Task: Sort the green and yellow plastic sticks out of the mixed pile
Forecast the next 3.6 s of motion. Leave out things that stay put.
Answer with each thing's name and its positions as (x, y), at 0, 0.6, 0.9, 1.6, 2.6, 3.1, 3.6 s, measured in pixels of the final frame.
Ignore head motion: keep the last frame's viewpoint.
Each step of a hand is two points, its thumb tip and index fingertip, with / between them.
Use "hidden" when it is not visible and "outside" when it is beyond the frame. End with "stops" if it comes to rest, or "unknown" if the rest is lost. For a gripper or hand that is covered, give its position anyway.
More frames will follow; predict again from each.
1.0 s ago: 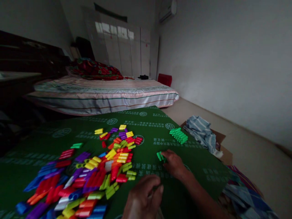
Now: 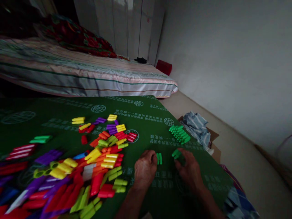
green plastic stick block: (177, 155) (184, 130) (183, 129) hidden hidden hidden hidden
green plastic stick block: (159, 159) (159, 159) (159, 159) (160, 161) (192, 140) stops
right hand: (177, 160)/(177, 150) (184, 134)/(185, 122) (183, 133)/(185, 122) (161, 166)/(155, 158) (187, 140)/(192, 131) (187, 137)/(192, 129) (186, 137)/(192, 129)

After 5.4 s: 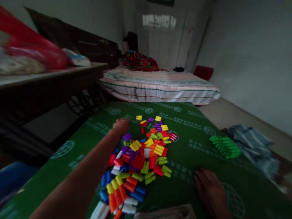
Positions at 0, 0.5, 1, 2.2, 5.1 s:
green plastic stick block: hidden hidden (188, 165) (188, 167) (239, 143)
right hand: (198, 178)/(196, 173) (195, 169)/(191, 163) (188, 172)/(184, 160) (190, 182)/(187, 166) (230, 143)/(235, 138)

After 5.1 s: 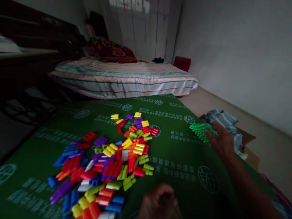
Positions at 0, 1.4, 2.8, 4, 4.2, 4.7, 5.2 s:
pile of mixed-color plastic sticks: (109, 163) (102, 176) (93, 189) (98, 179) (98, 176) (99, 177) (100, 181)
right hand: (205, 131)/(209, 125) (163, 172)/(162, 169) (133, 168)/(138, 158) (138, 174)/(132, 162) (137, 174)/(133, 160) (138, 173)/(136, 159) (140, 173)/(138, 161)

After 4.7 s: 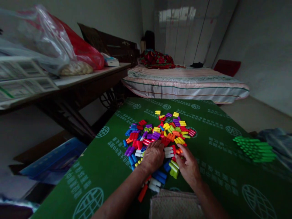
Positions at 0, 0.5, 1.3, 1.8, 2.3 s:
left hand: (163, 153)/(165, 147) (152, 151)/(154, 145) (154, 157)/(156, 153) (148, 147)/(150, 143) (152, 136)/(153, 135)

